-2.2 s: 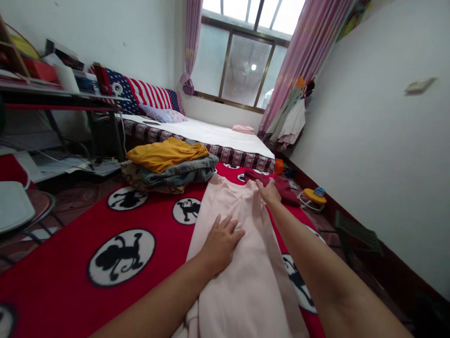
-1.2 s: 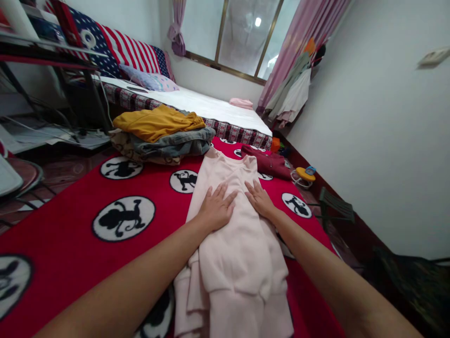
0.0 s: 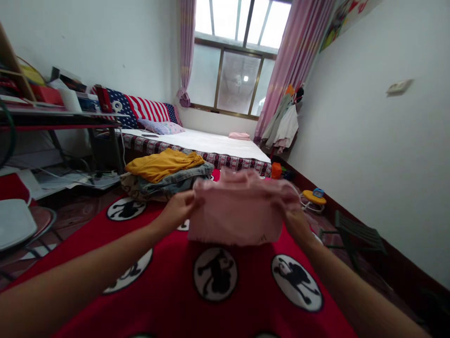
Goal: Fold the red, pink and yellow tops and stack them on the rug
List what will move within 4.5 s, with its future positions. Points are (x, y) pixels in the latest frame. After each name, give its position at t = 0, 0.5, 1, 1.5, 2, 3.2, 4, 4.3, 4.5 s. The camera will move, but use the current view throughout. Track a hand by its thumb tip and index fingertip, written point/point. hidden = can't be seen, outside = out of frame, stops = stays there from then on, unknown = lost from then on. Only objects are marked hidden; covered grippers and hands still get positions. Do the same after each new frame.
pale pink printed sweatshirt: (238, 208) (231, 197) (228, 253) (227, 251) (231, 247) (227, 251) (230, 247) (263, 176) (238, 234)
left hand: (204, 204)/(204, 204) (211, 206)/(202, 199) (184, 263)/(187, 240) (236, 246)/(237, 227) (224, 227)/(221, 209) (231, 224)/(226, 205) (215, 198)/(206, 187) (212, 176)/(213, 162) (195, 232)/(204, 236)
right hand: (274, 204)/(268, 204) (253, 206)/(258, 204) (276, 271)/(283, 290) (234, 230)/(238, 218) (254, 232)/(254, 222) (239, 231)/(243, 220) unknown

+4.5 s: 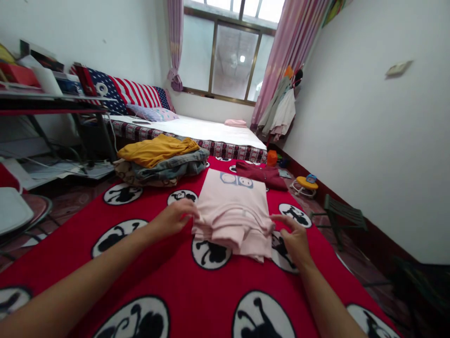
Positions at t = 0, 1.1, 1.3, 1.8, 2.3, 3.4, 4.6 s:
pale pink printed sweatshirt: (233, 211) (236, 212) (235, 215) (233, 215) (237, 174) (266, 173) (266, 173)
left hand: (191, 211)/(201, 214) (228, 223)/(227, 224) (227, 223)/(225, 224) (227, 222)/(225, 223) (214, 210)/(220, 200) (225, 215)/(229, 205) unknown
right hand: (281, 222)/(275, 213) (257, 189)/(256, 189) (235, 185)/(238, 175) (229, 192)/(234, 185) (243, 151)/(249, 146) (242, 190)/(249, 181) (230, 210)/(227, 210)

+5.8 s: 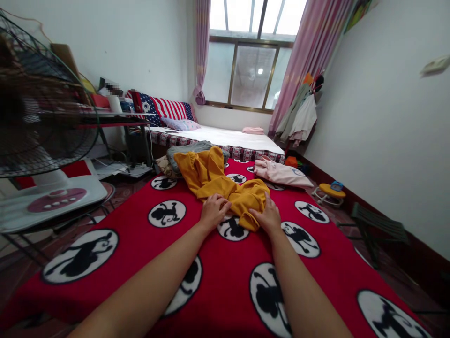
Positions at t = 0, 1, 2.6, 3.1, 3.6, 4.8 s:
mustard yellow long-sleeved top: (219, 186) (231, 237) (222, 229) (226, 233) (225, 236) (235, 210)
left hand: (230, 204)/(229, 204) (238, 214)/(235, 205) (172, 177)/(171, 171) (220, 202)/(215, 188) (224, 208)/(231, 204) (180, 198)/(182, 201)
right hand: (251, 208)/(266, 193) (250, 198)/(250, 195) (263, 193)/(277, 186) unknown

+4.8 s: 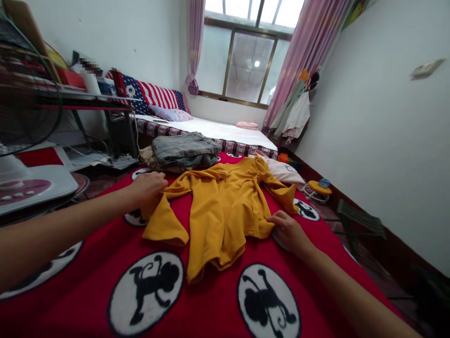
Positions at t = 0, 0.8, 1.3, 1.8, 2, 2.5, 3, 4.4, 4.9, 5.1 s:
mustard yellow long-sleeved top: (225, 207) (230, 233) (225, 257) (226, 238) (226, 241) (228, 243) (227, 241) (218, 248) (218, 251) (220, 253)
left hand: (164, 193)/(166, 196) (161, 241)/(162, 243) (228, 242)/(236, 227) (207, 179)/(207, 172) (205, 179)/(205, 172) (205, 179)/(205, 173) (205, 179)/(205, 173) (156, 199)/(153, 195) (212, 127)/(211, 122) (237, 202)/(248, 181)
right hand: (275, 226)/(265, 223) (326, 273)/(315, 267) (238, 223)/(232, 212) (267, 190)/(273, 183) (283, 189)/(285, 188) (283, 199)/(289, 199) (262, 190)/(263, 181) (264, 192)/(261, 191) (276, 191)/(274, 190) (286, 194)/(288, 191)

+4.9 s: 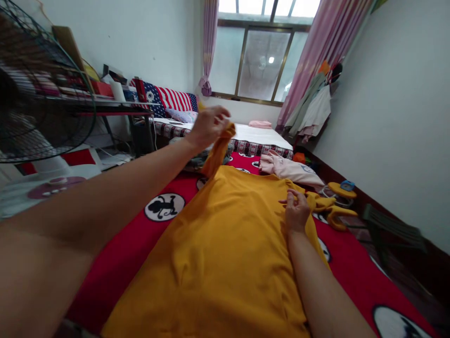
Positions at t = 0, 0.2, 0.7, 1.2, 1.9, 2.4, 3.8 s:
mustard yellow long-sleeved top: (229, 249) (230, 252) (232, 252) (256, 244) (261, 246) (258, 236) (266, 266)
left hand: (225, 127)/(224, 122) (249, 202)/(260, 181) (170, 256)/(162, 252) (266, 324)/(262, 317) (246, 207)/(246, 196) (245, 207)/(250, 195) (252, 208)/(250, 196)
right hand: (290, 192)/(288, 191) (302, 196)/(304, 193) (257, 198)/(257, 186) (285, 189)/(284, 184) (315, 199)/(319, 189) (233, 180)/(236, 171) (258, 200)/(248, 195)

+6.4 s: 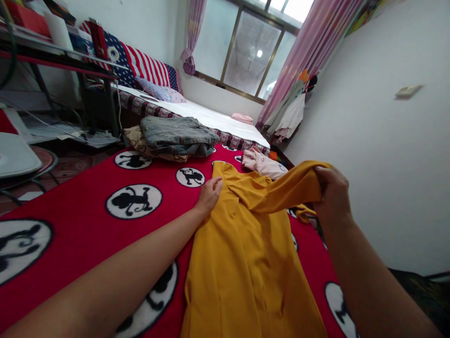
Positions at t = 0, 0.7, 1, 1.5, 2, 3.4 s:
mustard yellow long-sleeved top: (250, 244) (244, 242) (241, 238) (239, 237) (238, 233) (244, 254)
left hand: (221, 182)/(224, 179) (234, 196)/(233, 190) (234, 204)/(237, 195) (234, 207)/(239, 207) (238, 214)/(243, 216) (232, 203)/(240, 206)
right hand: (313, 169)/(302, 172) (245, 182)/(245, 180) (241, 180)/(242, 182) (232, 178)/(231, 177) (235, 170)/(237, 168) (251, 285)/(256, 269)

